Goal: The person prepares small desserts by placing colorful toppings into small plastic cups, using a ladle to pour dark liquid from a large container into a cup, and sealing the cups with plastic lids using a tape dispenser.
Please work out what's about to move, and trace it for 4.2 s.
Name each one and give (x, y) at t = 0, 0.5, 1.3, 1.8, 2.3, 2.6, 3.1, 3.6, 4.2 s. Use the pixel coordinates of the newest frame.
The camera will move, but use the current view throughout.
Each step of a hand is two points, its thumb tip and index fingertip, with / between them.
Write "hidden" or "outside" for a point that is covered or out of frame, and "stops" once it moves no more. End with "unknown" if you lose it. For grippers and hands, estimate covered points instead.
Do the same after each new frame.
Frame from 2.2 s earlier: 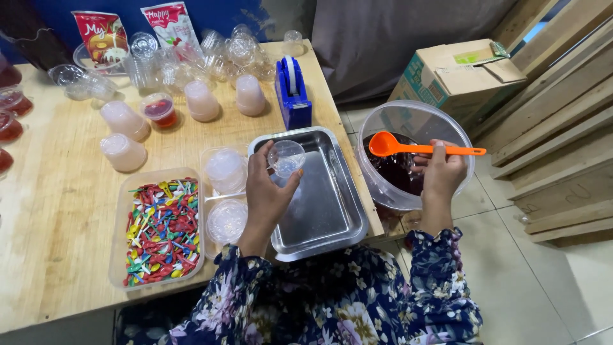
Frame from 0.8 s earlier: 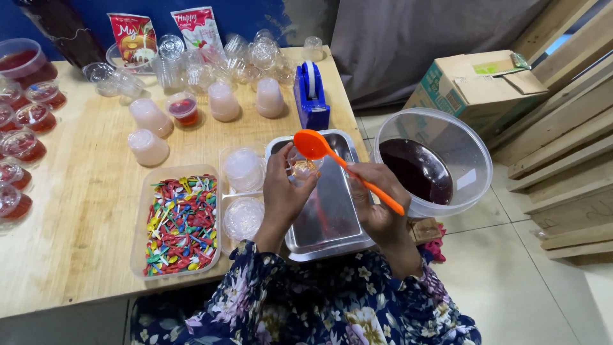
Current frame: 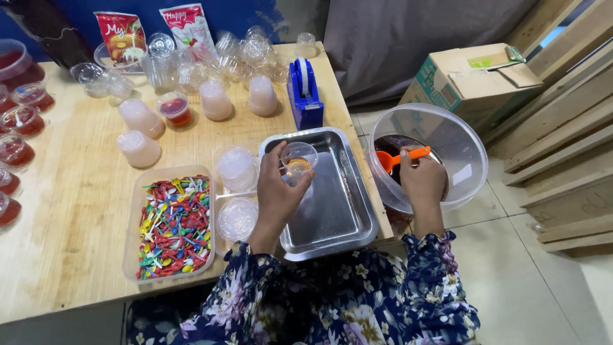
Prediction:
orange plastic ladle: (400, 158) (446, 145) (352, 154) (395, 141) (401, 153) (405, 154) (455, 140) (373, 141) (378, 147)
right hand: (402, 156)/(405, 162) (461, 141)/(455, 140) (359, 150)/(355, 146) (403, 147)/(402, 138) (406, 148)/(405, 150) (410, 151)/(408, 151) (477, 133)/(465, 135) (391, 132)/(379, 135) (385, 153)/(379, 145)

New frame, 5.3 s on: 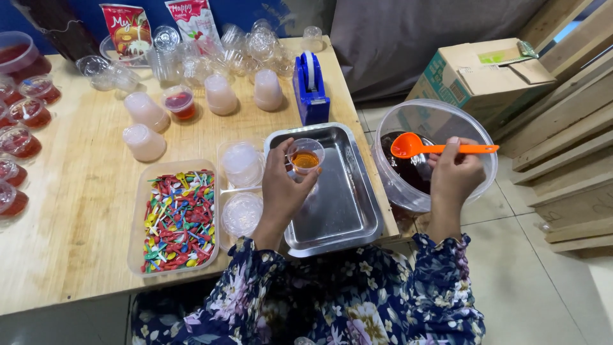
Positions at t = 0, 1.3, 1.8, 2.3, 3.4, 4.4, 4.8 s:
orange plastic ladle: (439, 149) (359, 154) (408, 147) (418, 151) (350, 154) (410, 155) (454, 142)
right hand: (454, 142)/(448, 143) (367, 166)/(361, 159) (411, 139)/(412, 140) (425, 143)/(424, 146) (360, 154)/(354, 152) (417, 146)/(417, 149) (478, 133)/(464, 138)

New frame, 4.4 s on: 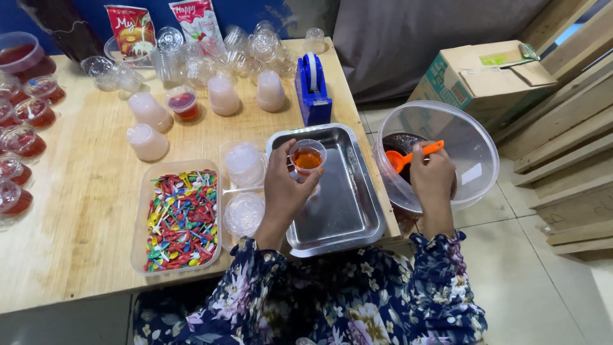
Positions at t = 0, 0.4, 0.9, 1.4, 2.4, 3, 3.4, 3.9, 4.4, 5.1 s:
orange plastic ladle: (411, 156) (456, 143) (383, 145) (361, 157) (327, 192) stops
small clear plastic cup: (307, 158) (307, 158) (307, 158) (306, 160) (305, 170) (301, 173) (296, 171) (289, 168) stops
clear round plastic lid: hidden hidden hidden hidden hidden hidden hidden (241, 157) (242, 158) (290, 143)
left hand: (321, 170)/(294, 140) (321, 170)/(293, 141) (322, 171)/(294, 139) (321, 173)/(294, 139) (314, 183)/(294, 146) (300, 180)/(275, 152) (238, 192)/(221, 166) (214, 155)/(211, 146) (223, 151)/(218, 144) (252, 160)/(247, 146)
right hand: (418, 147)/(418, 150) (479, 134)/(465, 139) (399, 144)/(389, 140) (370, 165)/(364, 160) (377, 219)/(382, 197) (329, 182)/(324, 173) (276, 179)/(269, 174) (246, 156)/(250, 142) (237, 167)/(247, 145) (294, 166)/(294, 137)

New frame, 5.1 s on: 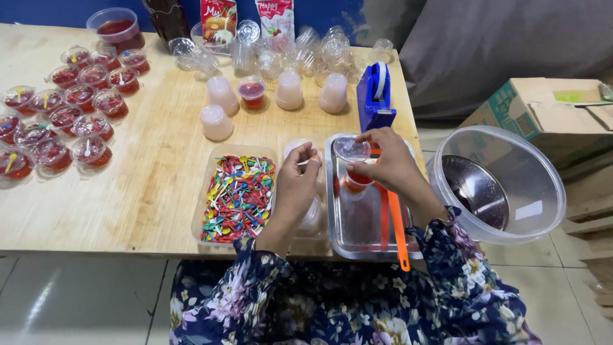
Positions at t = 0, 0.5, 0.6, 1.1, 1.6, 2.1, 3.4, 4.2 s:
clear round plastic lid: (351, 149) (361, 168) stops
left hand: (316, 159)/(311, 144) (349, 168)/(347, 150) (350, 166)/(347, 150) (356, 169)/(349, 150) (354, 171)/(349, 155) (356, 171)/(350, 157) (363, 173)/(354, 155) (353, 164)/(346, 159)
right hand: (352, 171)/(357, 143) (361, 189)/(368, 167) (360, 192)/(367, 171) (367, 172)/(371, 166) (364, 175)/(370, 170) (363, 162)/(365, 160) (357, 165)/(362, 161) (366, 170)/(370, 169)

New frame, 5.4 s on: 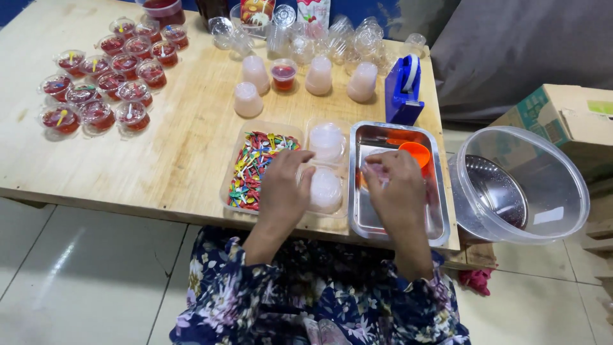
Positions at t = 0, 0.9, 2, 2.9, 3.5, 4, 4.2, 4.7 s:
tiny blue plastic spoon: hidden hidden (274, 180) (385, 162) stops
left hand: (313, 168)/(314, 154) (267, 192)/(270, 190) (263, 187)/(264, 186) (377, 165)/(379, 159) (375, 140)/(377, 135) (406, 93)/(405, 98) (412, 92)/(391, 95) (408, 91)/(399, 98)
right hand: (364, 170)/(368, 161) (278, 196)/(283, 191) (282, 187)/(279, 177) (385, 168)/(385, 157) (413, 143)/(412, 136) (419, 98)/(420, 102) (415, 97)/(416, 101) (413, 94)/(413, 98)

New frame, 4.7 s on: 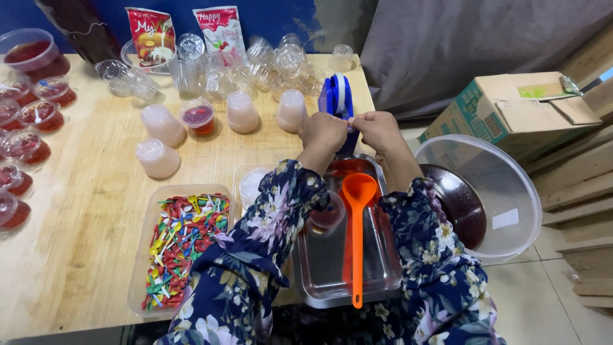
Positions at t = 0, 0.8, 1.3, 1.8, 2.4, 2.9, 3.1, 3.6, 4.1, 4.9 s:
strip of clear tape: (349, 123) (346, 137) (348, 143) (333, 193) (322, 206) (319, 205) (318, 204) (322, 202) hidden hidden
left hand: (342, 122)/(335, 127) (340, 143)/(340, 147) (337, 144)/(330, 148) (328, 199)/(331, 195) (307, 218)/(311, 208) (313, 223)/(322, 219) (314, 223)/(324, 220) (307, 226)/(318, 213) (305, 217)/(320, 203) (309, 213)/(325, 209)
right hand: (349, 122)/(351, 125) (347, 142)/(347, 142) (353, 143)/(353, 141) (335, 194)/(335, 187) (330, 203)/(331, 201) (329, 203)/(329, 200) (325, 204)/(326, 199) (327, 201)/(327, 196) (322, 212)/(328, 183) (322, 202)/(324, 190)

